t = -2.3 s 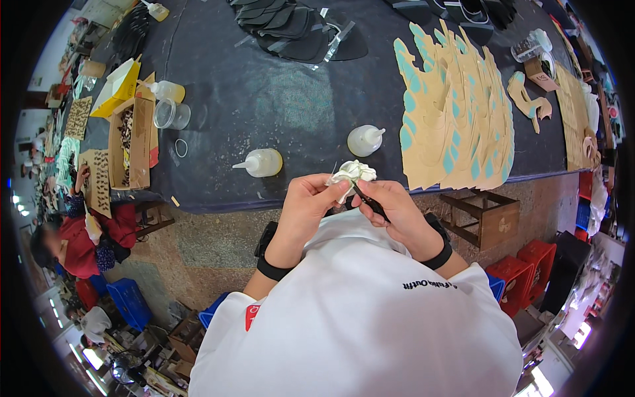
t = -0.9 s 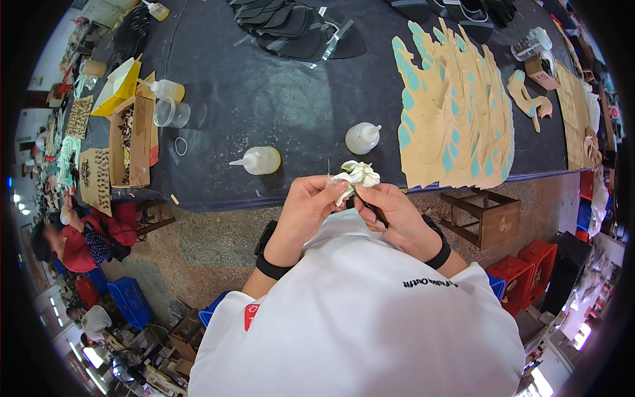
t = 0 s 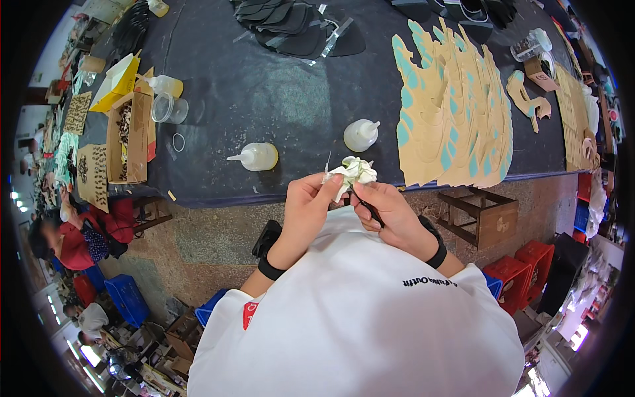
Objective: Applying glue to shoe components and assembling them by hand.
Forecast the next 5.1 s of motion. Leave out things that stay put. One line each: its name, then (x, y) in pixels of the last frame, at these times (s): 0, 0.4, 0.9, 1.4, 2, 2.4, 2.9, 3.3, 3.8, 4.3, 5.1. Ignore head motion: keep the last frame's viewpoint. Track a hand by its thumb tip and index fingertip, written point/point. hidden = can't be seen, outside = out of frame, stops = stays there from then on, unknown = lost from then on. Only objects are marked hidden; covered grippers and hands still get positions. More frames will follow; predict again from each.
crumpled white rag: (354, 173) (353, 170) (355, 169) (356, 170) (355, 169) (342, 167) (344, 170) (345, 168) (346, 171) (348, 175) (336, 184)
black thread snips: (369, 207) (365, 204) (366, 203) (371, 204) (372, 206) (376, 189) (364, 181) (358, 179) (358, 183) (372, 186) (393, 190)
left hand: (338, 175)/(349, 182) (337, 176)/(351, 183) (346, 185)/(352, 182) (343, 183)/(351, 182) (342, 177)/(352, 179) (329, 169)/(335, 166) (335, 176)/(342, 171) (341, 179)/(346, 177) (342, 186)/(347, 180) (344, 190)/(349, 185) (325, 197)/(331, 187)
right hand: (358, 181)/(357, 202) (362, 180)/(354, 203) (366, 180)/(353, 200) (364, 183)/(356, 198) (366, 182)/(357, 200) (375, 193)/(366, 196) (366, 186)/(372, 170) (362, 186)/(366, 168) (365, 188)/(366, 175) (370, 195)/(365, 180) (366, 201)/(369, 174)

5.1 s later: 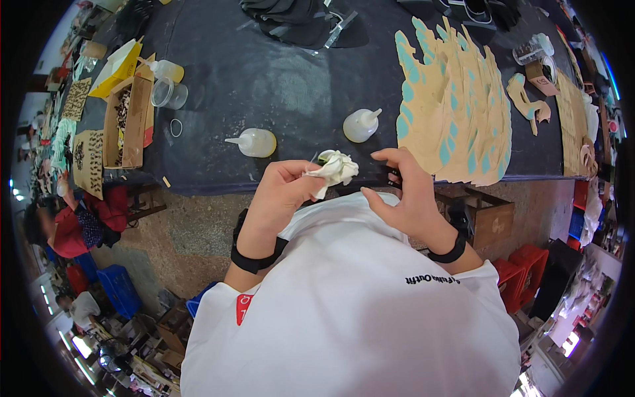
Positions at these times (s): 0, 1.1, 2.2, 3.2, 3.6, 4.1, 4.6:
crumpled white rag: (335, 169) (342, 160) (306, 122) stops
small white cloth scrap: hidden (267, 183) (224, 139) (230, 136) (223, 134) (176, 129) (145, 127)
black thread snips: (393, 177) hidden (266, 120) (283, 128) (262, 135) (261, 124) (280, 113)
squeeze bottle of yellow glue: (256, 143) (256, 143) (256, 143) (256, 143) (256, 143) (255, 147) (179, 133)
left hand: (323, 182)/(330, 173) (275, 183)/(284, 183) (235, 139)/(240, 137) (247, 139)/(245, 131) (247, 140)/(244, 129) (246, 140)/(245, 130) (155, 128)/(155, 124)
right hand: (365, 187)/(370, 159) (347, 168)/(352, 164) (244, 135)/(251, 138) (257, 132)/(255, 127) (243, 138)/(237, 125) (241, 138)/(240, 133) (264, 115)/(259, 114)

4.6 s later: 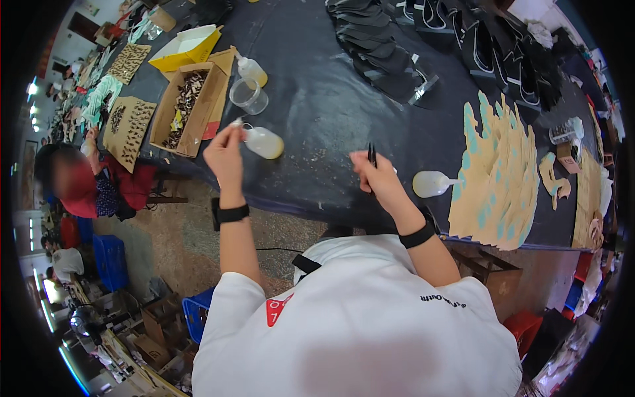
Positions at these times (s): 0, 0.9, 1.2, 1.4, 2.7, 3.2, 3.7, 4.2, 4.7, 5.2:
crumpled white rag: (390, 171) (390, 171) (390, 171) (366, 191) hidden (496, 266) (544, 220) (517, 241) (485, 233) (465, 174)
small white cloth scrap: (238, 123) (222, 126) (220, 128) (224, 125) stops
black thread snips: (372, 157) (358, 195) (380, 186) (379, 212) (577, 165) hidden hidden hidden hidden hidden
squeeze bottle of yellow glue: (263, 142) (246, 139) stops
left hand: (237, 127)/(238, 123) (226, 133)/(224, 131) (233, 138)/(218, 129) (227, 148)/(218, 149) (457, 270)/(451, 274) (479, 263)/(481, 262) (536, 216)/(533, 212) (503, 228)/(502, 230) (480, 225)/(483, 211) (440, 180)/(452, 173)
right hand: (360, 155)/(349, 150) (353, 197)/(358, 184) (377, 191)/(381, 176) (365, 218)/(367, 197) (572, 162)/(573, 163) (577, 162)/(576, 161) (544, 222)/(543, 214) (518, 241)/(519, 238) (485, 230)/(486, 224) (463, 195)/(466, 187)

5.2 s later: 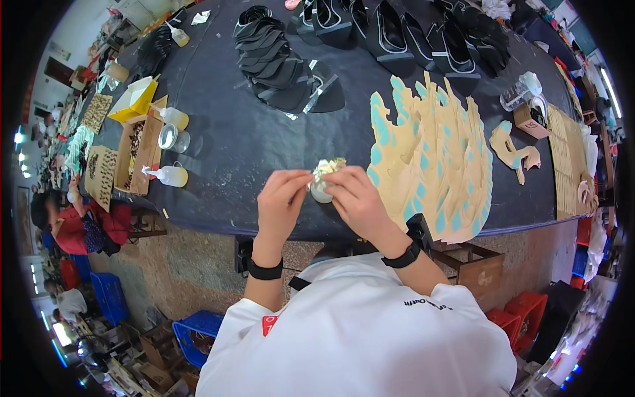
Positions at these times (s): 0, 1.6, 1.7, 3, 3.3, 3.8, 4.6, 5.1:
crumpled white rag: (325, 173) (519, 277) (523, 278) (577, 149) (568, 142) stops
translucent glue squeeze bottle: (321, 192) (484, 281) (488, 280) (562, 153) (556, 148) stops
left hand: (304, 185)/(310, 175) (475, 298)/(486, 271) (483, 296)/(494, 267) (457, 291)/(450, 297) (490, 296)/(484, 302) (537, 111)/(533, 109) (523, 117)/(520, 112) (524, 112)/(523, 109)
right hand: (335, 195)/(329, 186) (518, 281)/(521, 280) (523, 279)/(526, 279) (578, 149)/(579, 147) (568, 141)/(569, 141) (575, 117)/(573, 113) (535, 115)/(540, 110) (531, 122)/(536, 114)

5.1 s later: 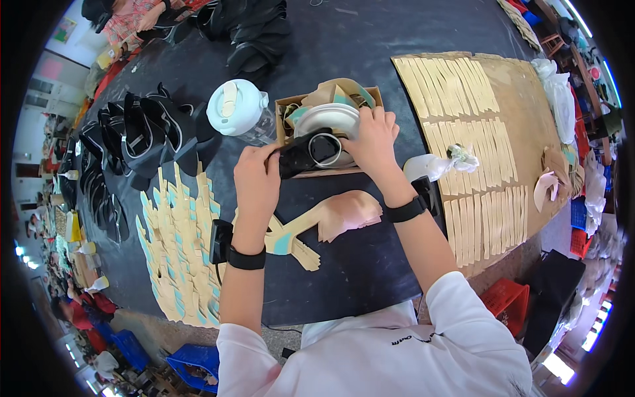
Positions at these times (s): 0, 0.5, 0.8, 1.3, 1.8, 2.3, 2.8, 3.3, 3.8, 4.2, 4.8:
black thread snips: (355, 128) (361, 128) (398, 224) (386, 243) (386, 243) (386, 243) (386, 243) (386, 243) (407, 246) (405, 223) hidden
white tape roll: (327, 123) (345, 111) (370, 216) (383, 234) (383, 234) (383, 234) (383, 234) (382, 233) (397, 245) (393, 215) (319, 131)
rolled black strap bundle: (309, 153) (338, 240) (349, 272) (355, 272) stops
black smartphone: hidden hidden hidden hidden (398, 322) (385, 316) (415, 283) (318, 139) (339, 144) (339, 147) (321, 134)
left hand: (276, 155)/(277, 147) (310, 239)/(314, 230) (342, 269)/(338, 258) (376, 324)/(367, 321) (396, 357)/(387, 358) (384, 339)/(375, 334) (379, 298)/(376, 275) (291, 121)/(291, 118) (320, 136)/(313, 122) (319, 137)/(317, 121) (293, 137)/(282, 125)
right hand: (343, 138)/(360, 114) (361, 112)/(365, 100) (387, 205)/(381, 172) (404, 254)/(409, 235) (403, 329)/(392, 319) (397, 323)/(385, 314) (461, 273)/(454, 262) (383, 235)/(406, 198) (401, 232)/(409, 218) (402, 196)/(416, 180) (358, 118)/(358, 110)

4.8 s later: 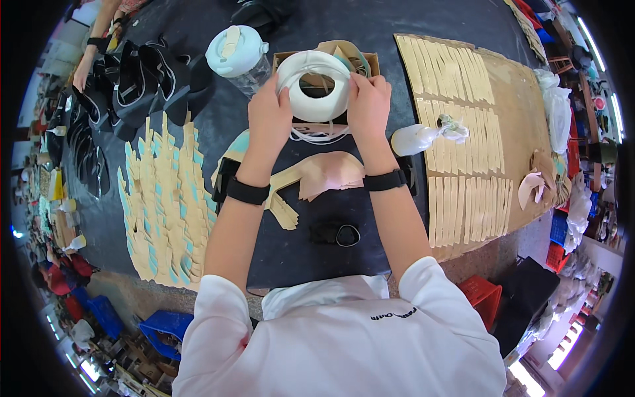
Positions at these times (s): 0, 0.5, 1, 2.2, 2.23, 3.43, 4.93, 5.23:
black thread snips: hidden hidden hidden hidden hidden hidden (340, 77) (358, 62)
white tape roll: (315, 85) (317, 86) (305, 79) (290, 77) (290, 77) (314, 83) (328, 115) (321, 101)
black smartphone: (316, 90) (316, 90) (339, 107) (324, 108) (324, 108) (349, 114) stops
left hand: (287, 89)/(278, 78) (288, 95)/(274, 78) (320, 98)/(297, 71) (292, 86)/(280, 71) (292, 86)/(280, 71) (333, 112)/(324, 90) (308, 128)/(310, 114) (304, 109)/(301, 93)
right hand: (353, 80)/(355, 74) (353, 77)/(351, 73) (346, 90)/(344, 80) (351, 125)/(351, 117) (352, 125)/(352, 117) (351, 61)/(370, 38) (349, 93)/(355, 81) (360, 77)/(364, 77)

